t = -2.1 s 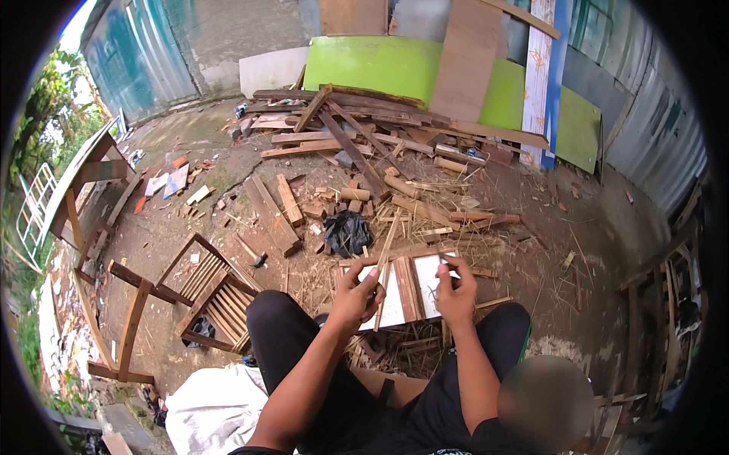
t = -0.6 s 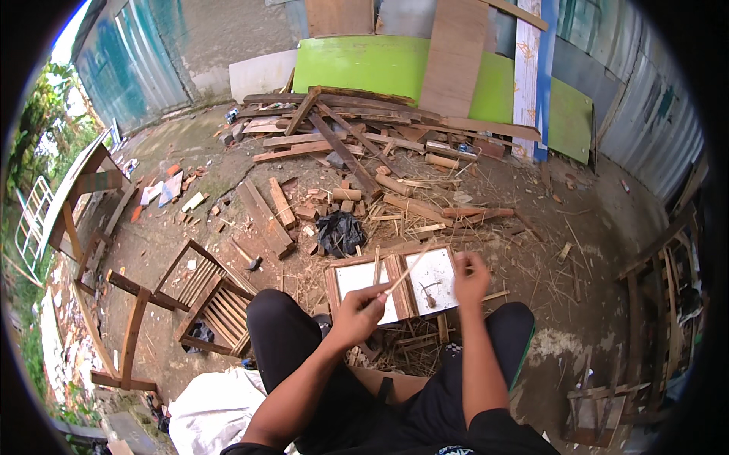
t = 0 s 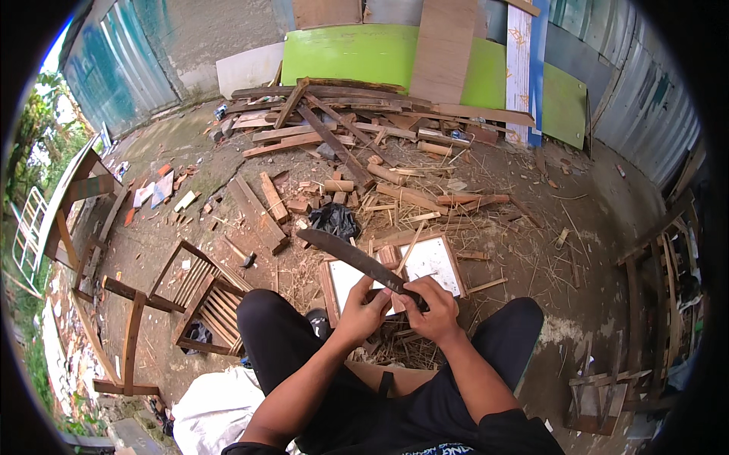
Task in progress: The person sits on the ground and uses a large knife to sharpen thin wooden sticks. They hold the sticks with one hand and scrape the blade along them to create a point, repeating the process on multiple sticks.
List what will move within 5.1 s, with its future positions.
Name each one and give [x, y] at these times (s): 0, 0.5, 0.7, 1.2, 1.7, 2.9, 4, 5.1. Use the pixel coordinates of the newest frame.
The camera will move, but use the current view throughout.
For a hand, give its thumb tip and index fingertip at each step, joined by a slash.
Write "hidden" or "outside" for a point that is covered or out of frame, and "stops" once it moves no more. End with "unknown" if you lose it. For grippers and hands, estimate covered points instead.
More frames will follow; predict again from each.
large knife with wooden handle: [364, 263] [505, 243] [506, 247] [457, 251] [439, 250] [463, 282] [394, 311] [408, 318]
thin wooden stick: [408, 253] [418, 279] [390, 265] [416, 282] [395, 253] [403, 236] [387, 286] [386, 285]
left hand: [390, 288]/[393, 267] [384, 303]/[394, 285] [376, 295]/[382, 275] [394, 291]/[397, 286] [358, 238]/[355, 227] [400, 250]/[403, 245] [369, 285]/[374, 282] [372, 291]/[372, 288]
right hand: [402, 294]/[408, 286] [491, 246]/[491, 251] [500, 251]/[498, 259] [446, 256]/[443, 265] [428, 251]/[425, 264] [453, 299]/[445, 301] [401, 340]/[400, 322] [408, 341]/[407, 328]

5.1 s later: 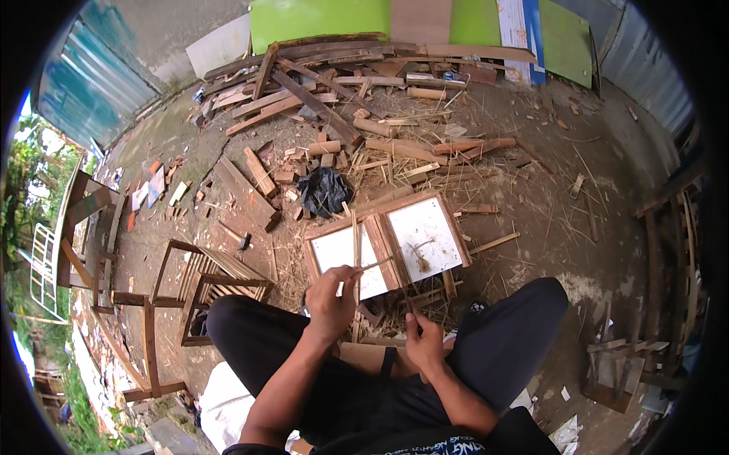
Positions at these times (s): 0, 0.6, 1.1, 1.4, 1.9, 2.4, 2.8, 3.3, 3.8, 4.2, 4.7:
large knife with wooden handle: [404, 293] [401, 291] [387, 293] [388, 287] [399, 288] [404, 294] [406, 293] [412, 291] [382, 298] [387, 297] [388, 297]
left hand: [354, 274]/[352, 272] [346, 272]/[346, 267] [341, 278]/[348, 274] [346, 276]/[352, 272] [348, 276]/[354, 272] [349, 274]/[356, 271] [347, 274]/[353, 270] [340, 262]/[343, 258] [340, 267]/[345, 259] [348, 282]/[348, 277] [345, 284]/[345, 277]
right hand: [406, 320]/[405, 305] [406, 319]/[404, 303] [401, 329]/[398, 307] [408, 328]/[404, 307] [413, 326]/[410, 306] [413, 327]/[412, 311] [419, 321]/[417, 305] [421, 317]/[421, 306] [398, 340]/[398, 315] stops

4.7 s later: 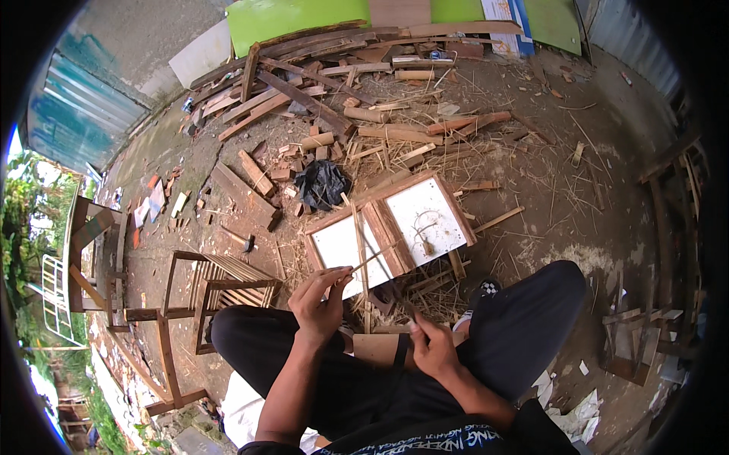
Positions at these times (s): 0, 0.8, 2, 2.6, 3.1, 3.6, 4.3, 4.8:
large knife with wooden handle: [394, 287] [412, 281] [524, 185] [530, 210] [497, 208] [461, 245] [408, 289] [412, 285]
thin wooden stick: [369, 259] [369, 264] [403, 207] [411, 210] [395, 245] [361, 228] [352, 249] [348, 251]
left hand: [347, 277]/[347, 271] [353, 279]/[353, 273] [333, 194]/[346, 198] [397, 211]/[407, 202] [405, 230]/[413, 219] [378, 222]/[374, 222] [374, 247]/[370, 242] [368, 251]/[363, 247]
right hand: [410, 329]/[408, 306] [421, 318]/[420, 298] [501, 200]/[493, 205] [497, 223]/[494, 225] [477, 234]/[470, 223] [446, 270]/[442, 264] [417, 318]/[414, 295] [422, 317]/[419, 294]

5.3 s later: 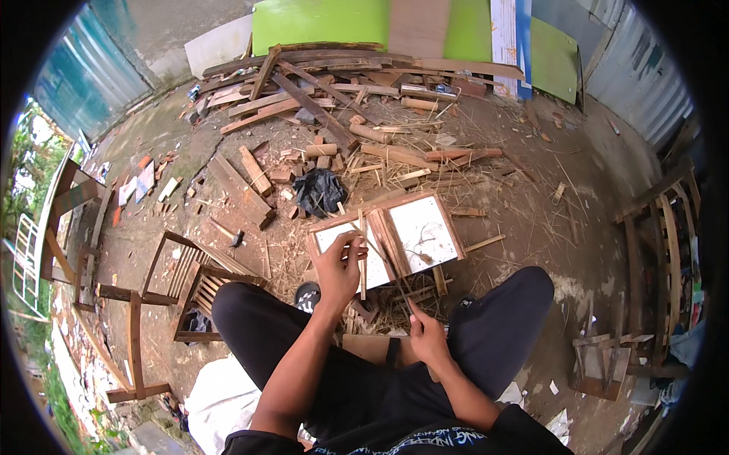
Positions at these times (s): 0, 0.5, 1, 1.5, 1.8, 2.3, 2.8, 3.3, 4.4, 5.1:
large knife with wooden handle: [402, 289] [417, 297] [420, 265] [436, 281] [454, 285] [445, 240] [455, 239] [454, 248] [388, 272] [391, 278]
thin wooden stick: [369, 245] [397, 271] [404, 208] stops
thin wooden stick: [363, 255] [363, 255] [363, 255] [351, 230] [364, 235] [381, 229] [379, 251] [360, 255] [389, 247] [387, 245]
left hand: [360, 242]/[359, 237] [389, 270]/[392, 245] [351, 235]/[349, 236] [366, 251]/[357, 251] [386, 242]/[379, 236] [407, 238]/[404, 230] [348, 212]/[349, 206] [357, 227]/[353, 220] [360, 254]/[361, 252] [353, 254]/[357, 251]
right hand: [413, 316]/[411, 297] [418, 315]/[417, 299] [423, 288]/[422, 270] [450, 284]/[428, 289] [447, 300]/[441, 295] [425, 272]/[429, 258] [440, 276]/[444, 259] [441, 279]/[439, 276] [407, 316]/[403, 293] [406, 316]/[404, 294]

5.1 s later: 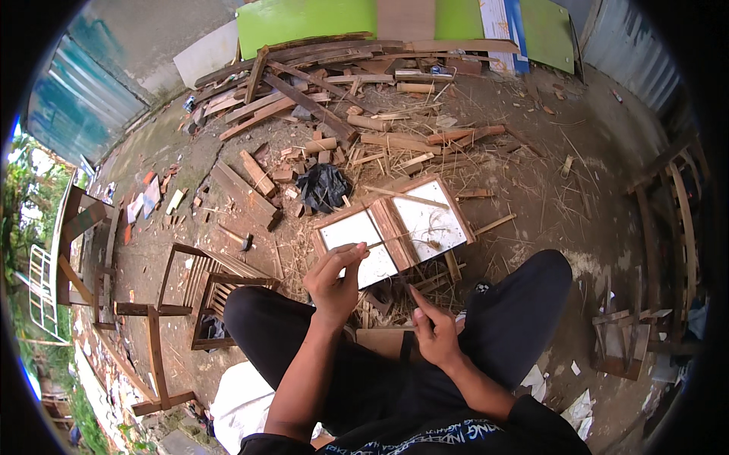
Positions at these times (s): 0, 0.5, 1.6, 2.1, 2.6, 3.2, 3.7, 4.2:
large knife with wooden handle: [400, 272] [407, 276] [375, 262] [380, 259] [385, 257] [392, 258] [385, 264] [407, 263]
thin wooden stick: [380, 243] [367, 246] [366, 253] [374, 259] [382, 258] [387, 255] [383, 263] [391, 258]
left hand: [357, 252]/[360, 248] [346, 254]/[348, 251] [357, 262]/[358, 256] [365, 264]/[369, 258] [372, 266]/[378, 260] [377, 268]/[384, 258] [371, 274]/[377, 265] [381, 267]/[387, 261]
right hand: [418, 309]/[414, 287] [416, 303]/[412, 283] [399, 298]/[390, 276] [405, 297]/[398, 275] [408, 296]/[400, 273] [412, 298]/[404, 275] [407, 299]/[400, 273] [418, 299]/[412, 277]

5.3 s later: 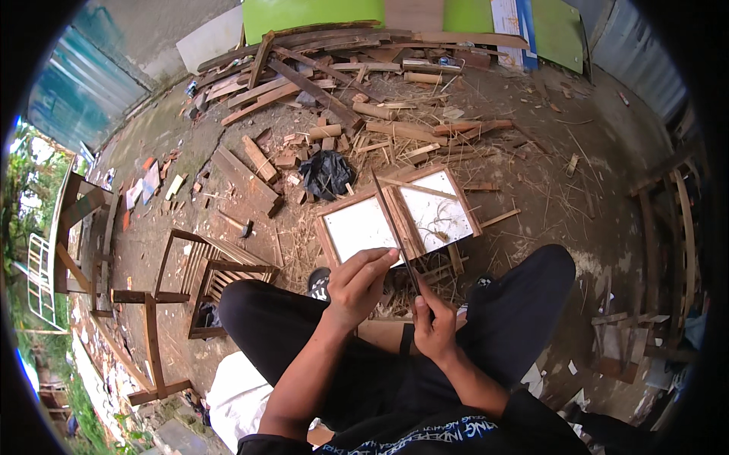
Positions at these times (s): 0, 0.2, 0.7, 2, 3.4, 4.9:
large knife with wooden handle: [407, 259] [398, 251] [395, 249] [411, 262] [409, 246] [441, 266]
thin wooden stick: [399, 250] [383, 240] [388, 239] [383, 237] [375, 221] [401, 215]
left hand: [379, 254]/[388, 247] [373, 246]/[375, 241] [374, 248]/[377, 240] [377, 241]/[377, 234] [364, 222]/[364, 214] [385, 224]/[382, 216]
right hand: [414, 297]/[408, 276] [414, 282]/[405, 260] [412, 292]/[406, 268] [414, 281]/[412, 261] [419, 269]/[417, 255] [448, 286]/[445, 276]

